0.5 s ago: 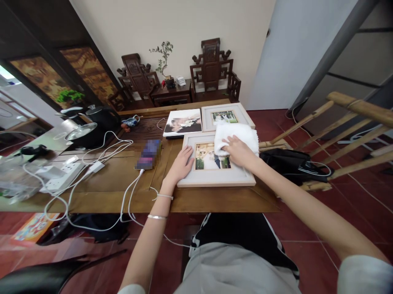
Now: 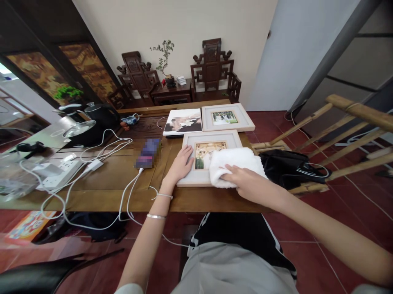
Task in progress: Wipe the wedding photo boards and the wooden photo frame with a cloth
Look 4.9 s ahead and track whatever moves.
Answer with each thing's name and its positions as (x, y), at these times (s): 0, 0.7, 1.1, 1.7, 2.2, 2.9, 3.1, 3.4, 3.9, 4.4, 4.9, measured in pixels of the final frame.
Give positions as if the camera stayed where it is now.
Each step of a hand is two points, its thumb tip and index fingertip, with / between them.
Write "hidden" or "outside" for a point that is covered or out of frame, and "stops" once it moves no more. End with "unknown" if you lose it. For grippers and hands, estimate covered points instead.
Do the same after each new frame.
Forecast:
white cloth: (236, 166) (231, 154) (232, 157) (229, 145) (228, 158) (230, 164) (223, 169) (222, 137) (222, 163) (218, 132) (219, 162)
right hand: (243, 182)/(220, 178) (232, 165)/(215, 162) (237, 173)/(215, 165) (231, 159)/(214, 155) (235, 175)/(212, 167) (234, 180)/(212, 177) (228, 185)/(205, 182) (221, 151)/(206, 144) (222, 176)/(204, 179) (219, 145)/(203, 142) (219, 174)/(202, 178)

